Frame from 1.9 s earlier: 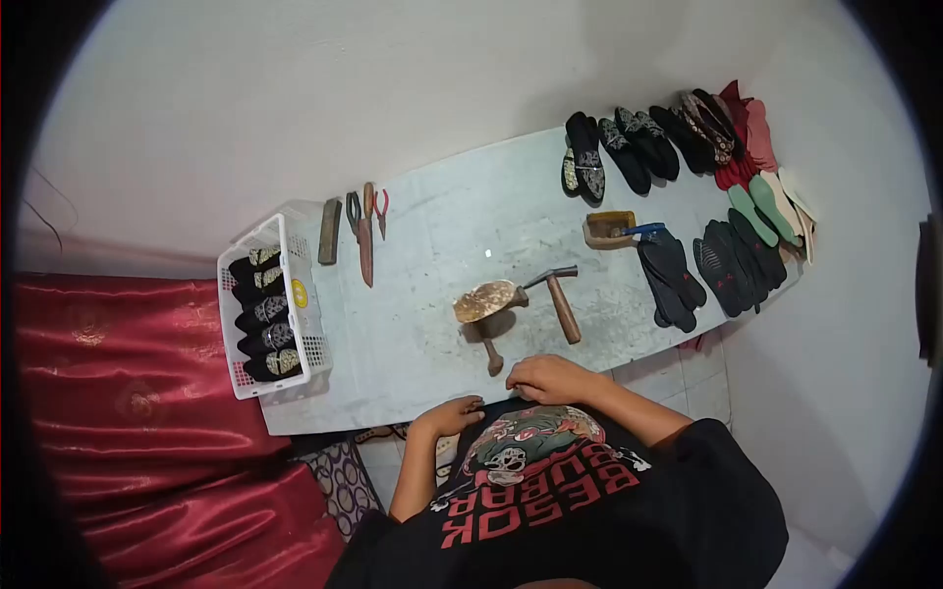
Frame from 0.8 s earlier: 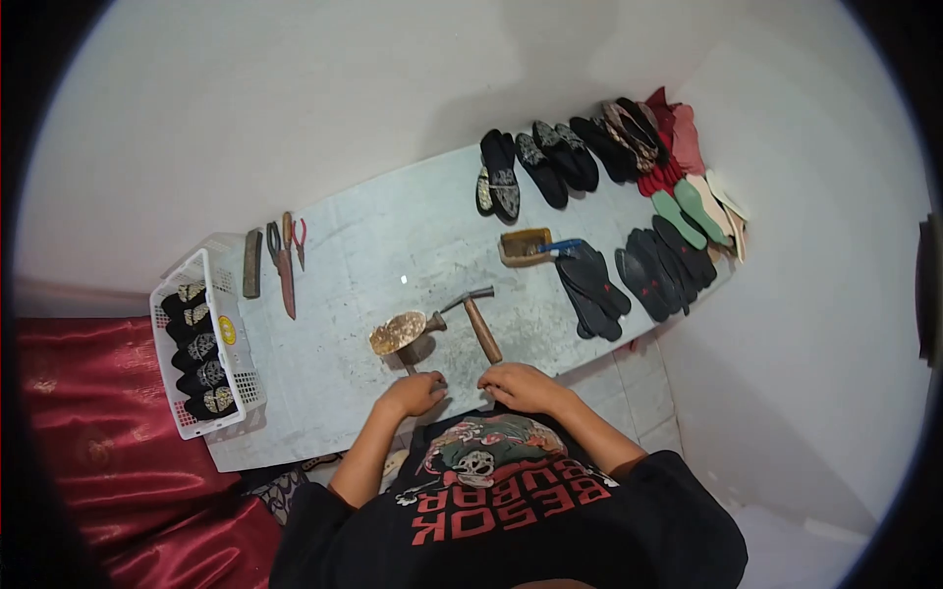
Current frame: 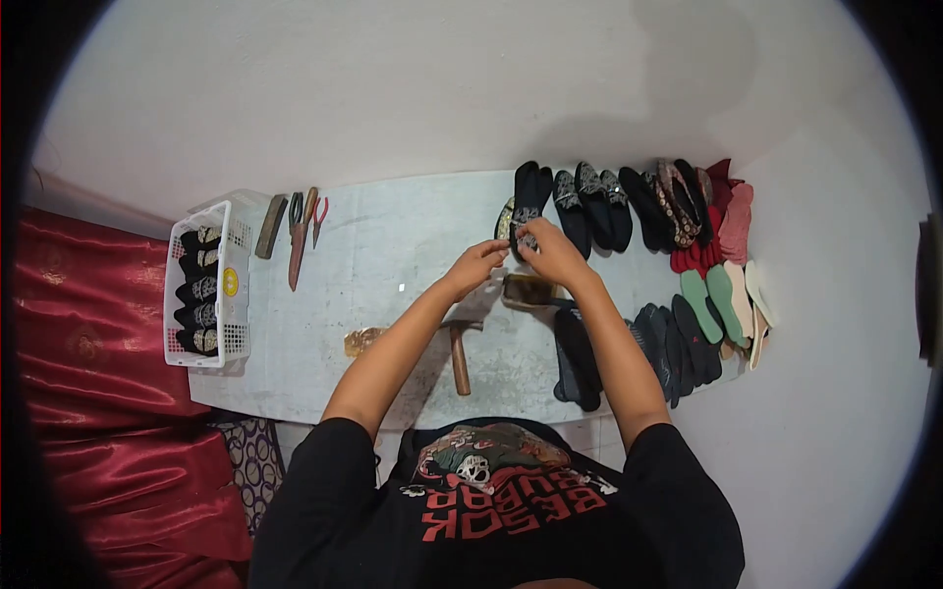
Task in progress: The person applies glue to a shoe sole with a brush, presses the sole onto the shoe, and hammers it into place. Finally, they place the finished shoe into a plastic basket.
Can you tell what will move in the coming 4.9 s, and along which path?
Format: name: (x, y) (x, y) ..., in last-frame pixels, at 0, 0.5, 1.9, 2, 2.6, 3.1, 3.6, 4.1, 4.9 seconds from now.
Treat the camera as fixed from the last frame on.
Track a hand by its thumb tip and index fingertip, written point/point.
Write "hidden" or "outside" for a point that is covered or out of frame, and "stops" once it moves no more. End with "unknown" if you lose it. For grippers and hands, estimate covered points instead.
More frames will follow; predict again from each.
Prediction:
black loafer with silver embroidery: (526, 211) (521, 214) (472, 251) (466, 273) (400, 330) (369, 333) (367, 333) (355, 337) (353, 339)
left hand: (506, 256)/(507, 247) (520, 239)/(516, 230) (454, 256)/(442, 240) (432, 257)/(407, 235) (339, 326)/(344, 321) (313, 336)/(320, 334) (312, 330)/(322, 331) (321, 356)/(326, 365) (542, 354)/(546, 354)
right hand: (523, 249)/(524, 235) (530, 228)/(529, 212) (483, 313)/(498, 263) (495, 328)/(489, 280) (433, 344)/(431, 329) (385, 339)/(394, 321) (387, 336)/(397, 331) (387, 342)/(395, 346) (571, 371)/(578, 353)

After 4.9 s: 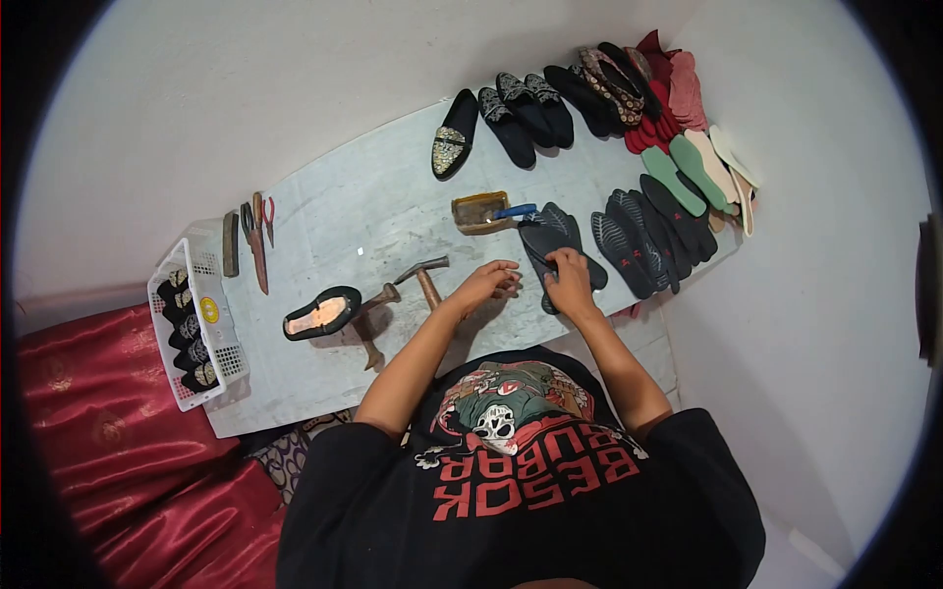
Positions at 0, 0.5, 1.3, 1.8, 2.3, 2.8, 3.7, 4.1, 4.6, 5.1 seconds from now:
black rubber sole: (561, 252) (556, 252) (571, 286) (460, 291) (442, 299) (449, 287) (453, 280) (452, 282) stops
blue-handled glue brush: (511, 212) (511, 212) (511, 212) (511, 212) (507, 209) (512, 214) (439, 265) (440, 265) (444, 264) (463, 243)
left hand: (509, 269)/(516, 268) (550, 271)/(538, 247) (550, 270)/(555, 263) (404, 268)/(456, 254) (407, 275)/(444, 275) (417, 267)/(452, 262) (420, 265)/(452, 262) stops
right hand: (548, 279)/(550, 258) (576, 278)/(582, 246) (581, 296)/(570, 283) (519, 266)/(515, 260) (505, 204)/(508, 198) (511, 214)/(512, 207) (440, 276)/(437, 259) (442, 277)/(437, 260) (444, 273)/(442, 260) (460, 247)/(460, 233)

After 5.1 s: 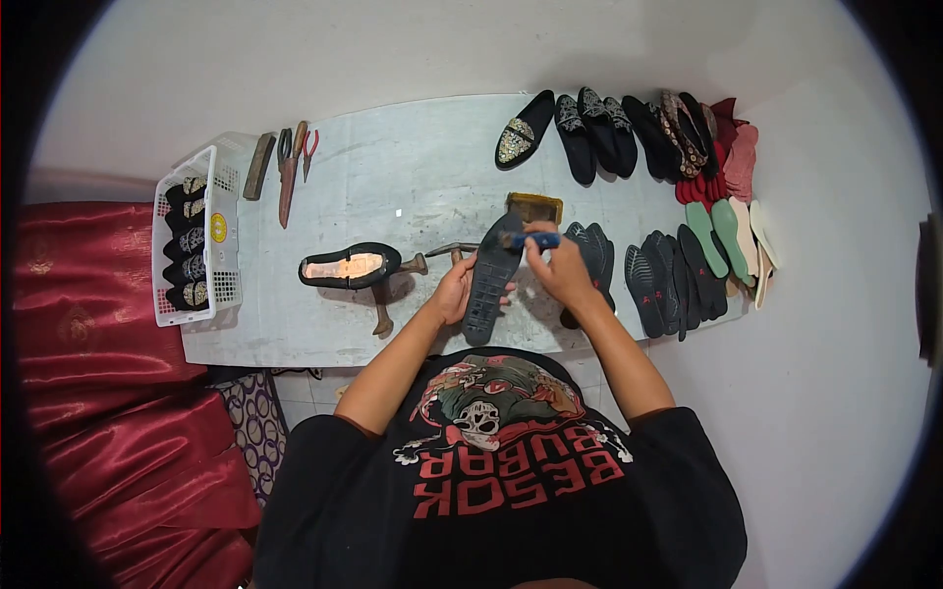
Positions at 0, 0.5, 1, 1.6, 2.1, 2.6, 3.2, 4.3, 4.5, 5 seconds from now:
black rubber sole: (491, 278) (503, 280) (516, 286) (511, 284) (504, 285) (504, 283) (505, 273) stops
blue-handled glue brush: (530, 240) (563, 243) (574, 236) (559, 233) (545, 226) (540, 226) (535, 250) (536, 274) (554, 224) (561, 213)
left hand: (473, 252)/(504, 259) (485, 256)/(517, 264) (499, 261)/(528, 264) (493, 259)/(523, 261) (487, 259)/(518, 261) (485, 259)/(520, 266) (484, 255)/(513, 244) (477, 252)/(509, 244) (481, 252)/(515, 249) unknown
right hand: (528, 243)/(530, 229) (559, 253)/(561, 237) (572, 244)/(575, 228) (555, 244)/(559, 225) (539, 237)/(542, 217) (535, 233)/(538, 217) (533, 259)/(536, 239) (534, 282)/(533, 263) (548, 241)/(550, 222) (553, 222)/(556, 206)

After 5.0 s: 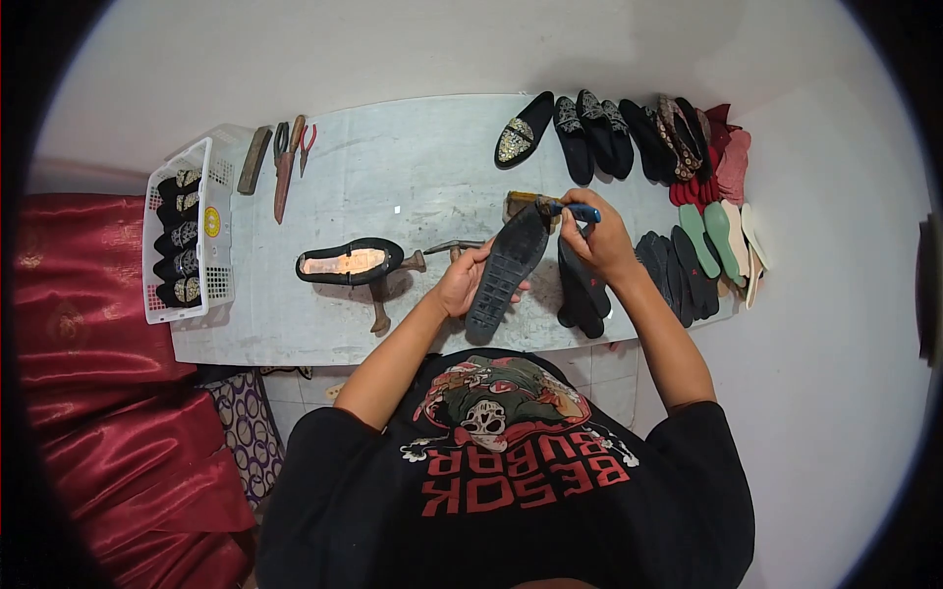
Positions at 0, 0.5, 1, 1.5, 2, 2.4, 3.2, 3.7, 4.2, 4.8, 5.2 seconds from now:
black rubber sole: (505, 270) (503, 271) (504, 235) (508, 225) (494, 206) (500, 212) (460, 248) (490, 220) (499, 219) (513, 229) (511, 236)
blue-handled glue brush: (569, 211) (550, 237) (582, 229) (519, 261) (514, 254) (527, 230) (546, 209) (563, 193) (556, 213) (565, 216) (523, 308)
right hand: (562, 219)/(564, 204) (545, 244)/(548, 229) (576, 234)/(582, 218) (510, 265)/(518, 250) (500, 253)/(518, 239) (512, 229)/(526, 216) (540, 207)/(545, 204) (558, 192)/(563, 183) (549, 217)/(558, 205) (558, 218)/(567, 205) (518, 314)/(517, 293)

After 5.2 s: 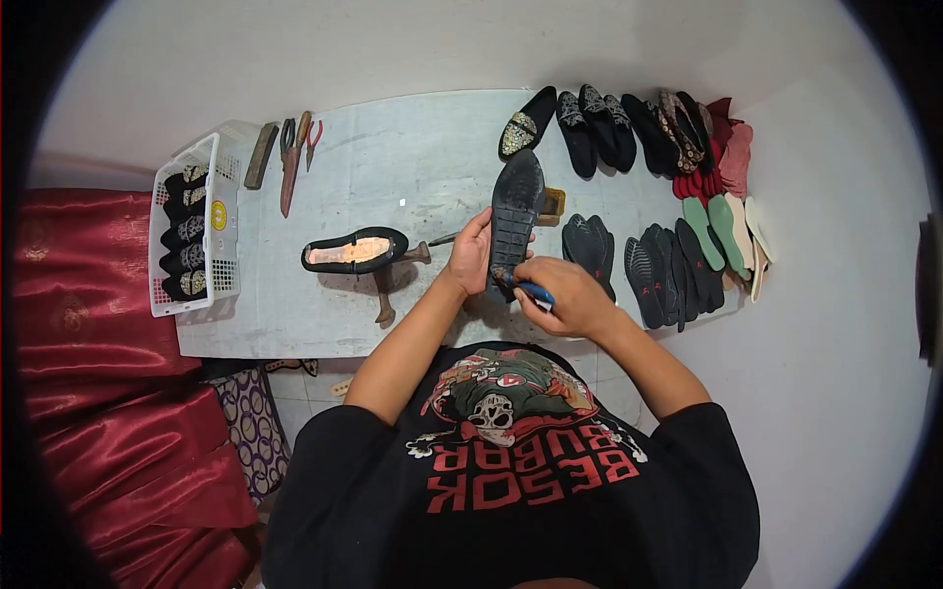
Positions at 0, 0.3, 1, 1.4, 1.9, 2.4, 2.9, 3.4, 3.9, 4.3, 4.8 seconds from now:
black rubber sole: (514, 222) (519, 229) (522, 243) (496, 279) (469, 288) (451, 300) (489, 300) (515, 289) (488, 301) (424, 233) (336, 254)
blue-handled glue brush: (526, 289) (541, 265) (552, 231) (573, 179) (558, 206) stops
left hand: (488, 210)/(526, 215) (492, 212)/(528, 215) (498, 228)/(537, 239) (471, 267)/(507, 275) (449, 273)/(478, 274) (442, 282)/(469, 281) (482, 274)/(506, 280) (482, 278)/(495, 292) (454, 298)/(469, 300) (384, 268)/(372, 206) (312, 282)/(295, 223)
right hand: (520, 295)/(520, 274) (529, 271)/(529, 250) (549, 240)/(550, 221) (565, 181)/(568, 175) (564, 200)/(559, 203) (582, 204)/(582, 211) (536, 238)/(513, 266) (557, 241)/(553, 265) (532, 264)/(531, 278) (508, 206)/(509, 192) (385, 254)/(394, 232)

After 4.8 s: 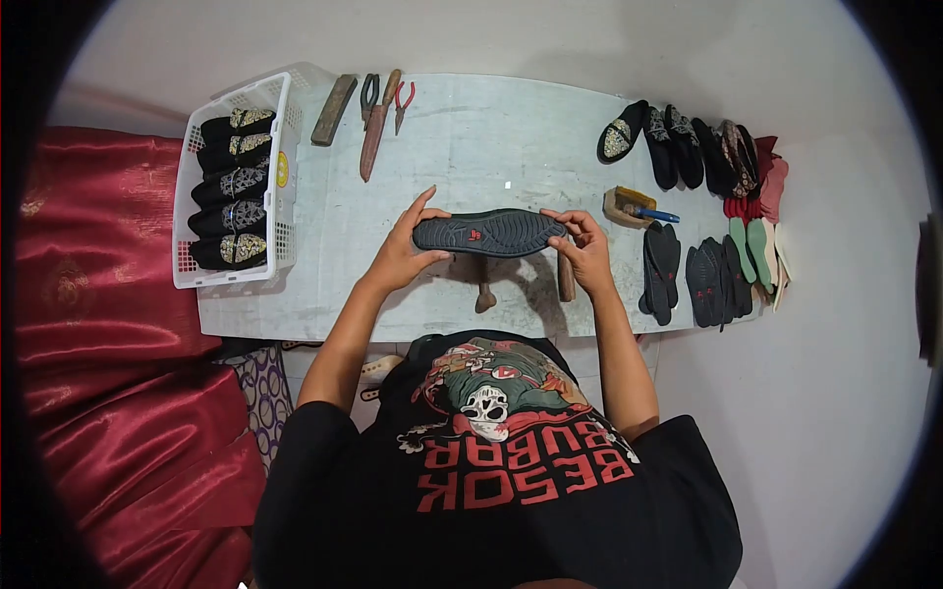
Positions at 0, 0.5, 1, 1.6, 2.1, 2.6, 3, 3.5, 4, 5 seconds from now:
wooden-handled hammer: (566, 269) (566, 269) (566, 269) (566, 269) (566, 269) (566, 269) (566, 269) (562, 254) (564, 258) (627, 259)
left hand: (451, 260)/(435, 190) (441, 254)/(431, 191) (432, 253)/(429, 194) (436, 250)/(440, 200) (461, 249)/(473, 205) (498, 260)/(517, 224) (497, 264)/(517, 228) (498, 265)/(520, 231) (501, 263)/(518, 233) (516, 253)/(532, 235)
right hand: (548, 241)/(558, 220) (534, 240)/(545, 219) (534, 243)/(539, 225) (536, 249)/(539, 222) (538, 250)/(537, 228) (534, 249)/(535, 221) (544, 250)/(552, 227) (532, 242)/(525, 226) (568, 265)/(589, 243) (605, 265)/(599, 272)

